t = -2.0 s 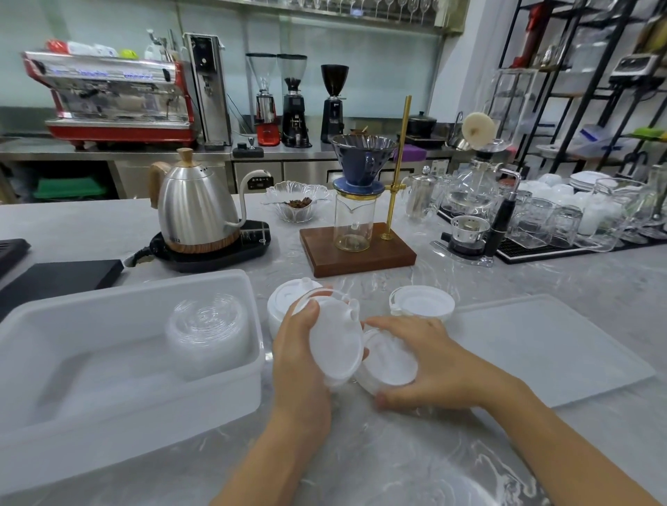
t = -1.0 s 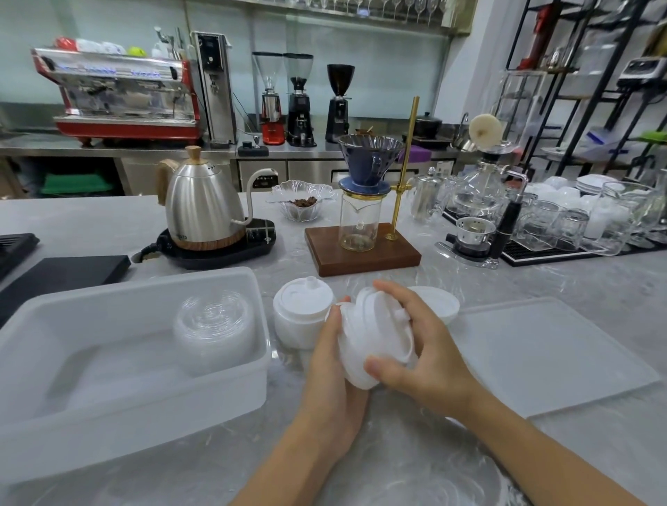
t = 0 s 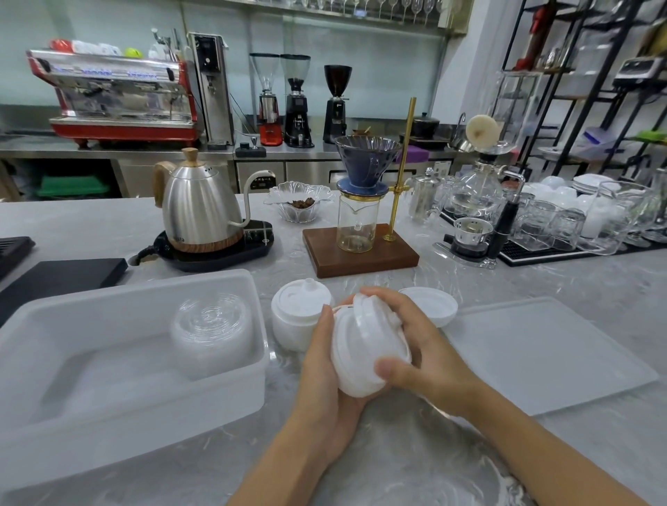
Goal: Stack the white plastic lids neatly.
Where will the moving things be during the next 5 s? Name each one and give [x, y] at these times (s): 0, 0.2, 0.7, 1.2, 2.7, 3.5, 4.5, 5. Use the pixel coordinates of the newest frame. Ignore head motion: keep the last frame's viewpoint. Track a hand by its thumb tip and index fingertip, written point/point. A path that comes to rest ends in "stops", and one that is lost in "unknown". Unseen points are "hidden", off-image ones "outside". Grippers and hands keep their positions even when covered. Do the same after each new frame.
stack of white plastic cup lids: [356, 353] [356, 348] [342, 347] [350, 343] [359, 344] [360, 339] [365, 328] [383, 324]
white plastic cup lid: [381, 336] [402, 312] [367, 342] [373, 355] hidden hidden hidden hidden
white plastic cup lid: [430, 306] [430, 306] [430, 306] [430, 306] [411, 307] [374, 328] hidden hidden
left hand: [337, 309]/[377, 307] [335, 310]/[359, 298] [322, 304]/[350, 290] [380, 321]/[356, 291] [363, 317]/[364, 299] [335, 309]/[343, 279] [401, 335]/[337, 267] [445, 361]/[371, 281]
right hand: [364, 368]/[365, 293] [396, 320]/[383, 281] [352, 386]/[355, 299] [354, 396]/[354, 305] [416, 294]/[416, 274] [365, 329]/[361, 300] [363, 314]/[371, 283] unknown

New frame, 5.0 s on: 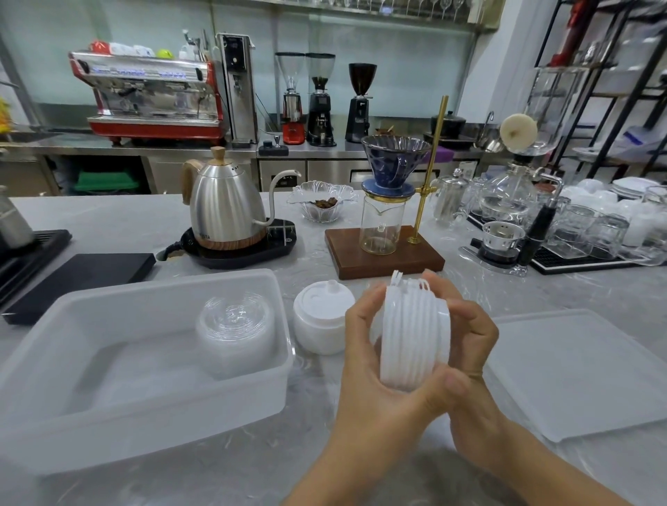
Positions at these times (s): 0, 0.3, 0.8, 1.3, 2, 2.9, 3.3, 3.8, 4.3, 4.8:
stack of white plastic cup lids: [414, 334] [411, 331] [408, 327] [408, 337] [411, 338] [411, 337] [414, 337] [428, 335] [404, 336] [404, 337]

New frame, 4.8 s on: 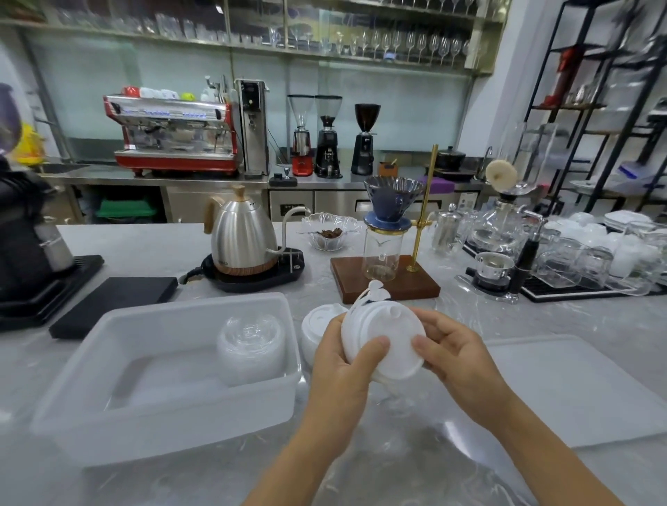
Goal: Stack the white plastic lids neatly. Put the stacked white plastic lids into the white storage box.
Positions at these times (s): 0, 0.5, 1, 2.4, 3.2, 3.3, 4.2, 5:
stack of white plastic cup lids: [382, 337] [295, 296] [146, 283] [116, 395] [106, 403] stops
stack of white plastic cup lids: [320, 332] [320, 332] [320, 332] [320, 332] [320, 332] [320, 332] [328, 336] [309, 230]
left hand: [388, 343]/[375, 314] [296, 296]/[298, 272] [143, 285]/[162, 276] [107, 402]/[139, 370] [209, 290]/[214, 290] [268, 288]/[272, 287] [376, 370]/[312, 339] [289, 239]/[276, 228]
right hand: [409, 336]/[398, 310] [334, 289]/[325, 260] [198, 276]/[200, 254] [151, 380]/[154, 372] [289, 283]/[278, 275] [322, 281]/[312, 275] [353, 314]/[338, 316] [343, 223]/[333, 213]

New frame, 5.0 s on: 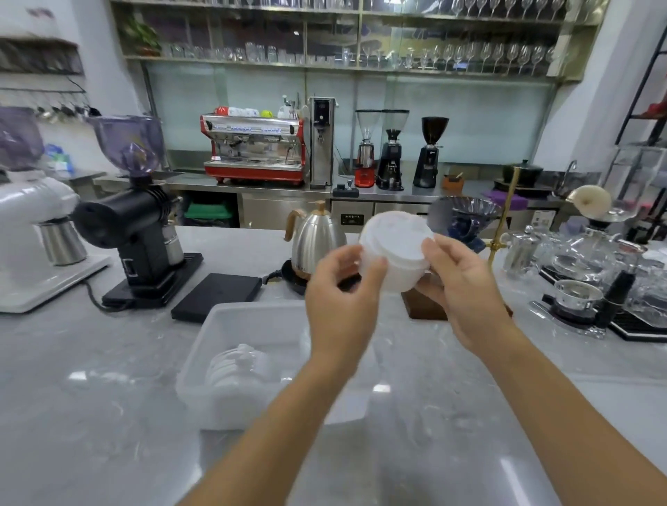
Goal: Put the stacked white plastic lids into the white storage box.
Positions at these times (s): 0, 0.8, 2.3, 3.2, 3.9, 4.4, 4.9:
stack of white plastic cup lids: [396, 250] [255, 312] [254, 349] [245, 344] stops
left hand: [379, 257]/[366, 246] [232, 306]/[228, 309] [244, 368]/[247, 354] [222, 354]/[225, 345] [211, 344]/[229, 346] [236, 316]/[250, 316] [376, 315]/[386, 317]
right hand: [425, 245]/[415, 235] [275, 306]/[278, 300] [267, 377]/[264, 359] [250, 350]/[258, 343] [252, 341]/[260, 353] [307, 301]/[305, 307] [476, 304]/[481, 308]

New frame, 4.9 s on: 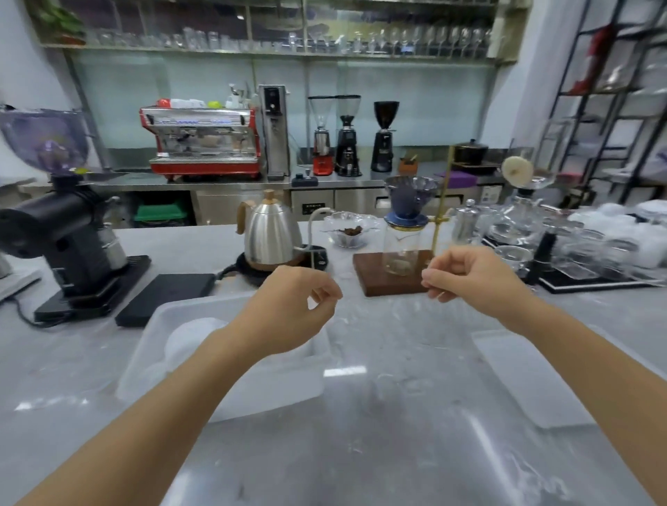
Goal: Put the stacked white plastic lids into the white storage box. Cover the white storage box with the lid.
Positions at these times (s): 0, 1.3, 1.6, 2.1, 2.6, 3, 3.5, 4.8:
translucent white storage box lid: [547, 376] [568, 366] [539, 310] [485, 255] [474, 258] [474, 256] [459, 262] [309, 280]
left hand: [331, 295]/[341, 296] [491, 357]/[484, 327] [457, 301]/[458, 289] [360, 228]/[390, 226] [376, 221]/[398, 226] [370, 255]/[395, 237] [373, 274]/[387, 238] [226, 277]/[240, 254]
right hand: [425, 276]/[429, 279] [639, 358]/[651, 347] [621, 301]/[610, 305] [587, 233]/[535, 229] [576, 239]/[517, 242] [554, 249]/[511, 247] [527, 265]/[510, 237] [386, 267]/[376, 247]

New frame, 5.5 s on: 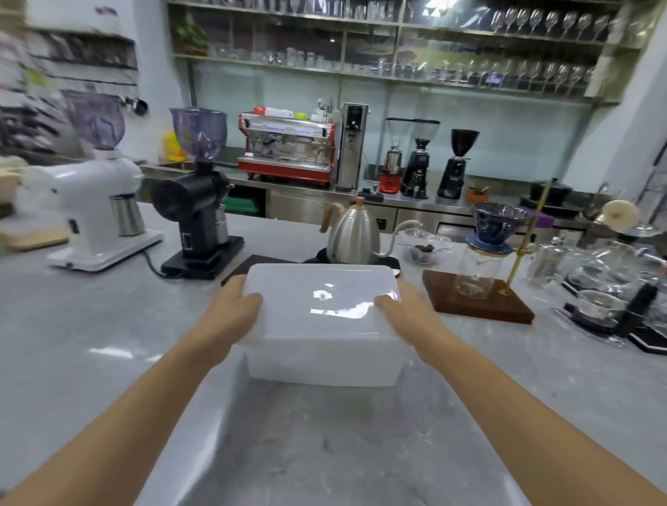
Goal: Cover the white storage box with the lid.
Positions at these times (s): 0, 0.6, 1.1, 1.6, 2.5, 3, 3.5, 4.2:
translucent white storage box lid: [321, 302] [325, 311] [340, 315] [410, 326] [408, 323] [411, 323] [406, 327] [404, 327]
translucent white storage box: [323, 353] [323, 353] [336, 356] [405, 369] stops
left hand: [250, 297]/[258, 285] [265, 302]/[264, 290] [277, 295]/[275, 286] [345, 304]/[334, 296] [385, 304]/[362, 297] [401, 309]/[380, 279] [371, 294]/[349, 274] [355, 281]/[360, 290]
right hand: [380, 297]/[367, 287] [379, 307]/[377, 295] [408, 311]/[393, 304] [477, 319]/[457, 309] [449, 317]/[453, 295] [437, 314]/[449, 289] [457, 311]/[466, 291] [459, 297]/[450, 297]

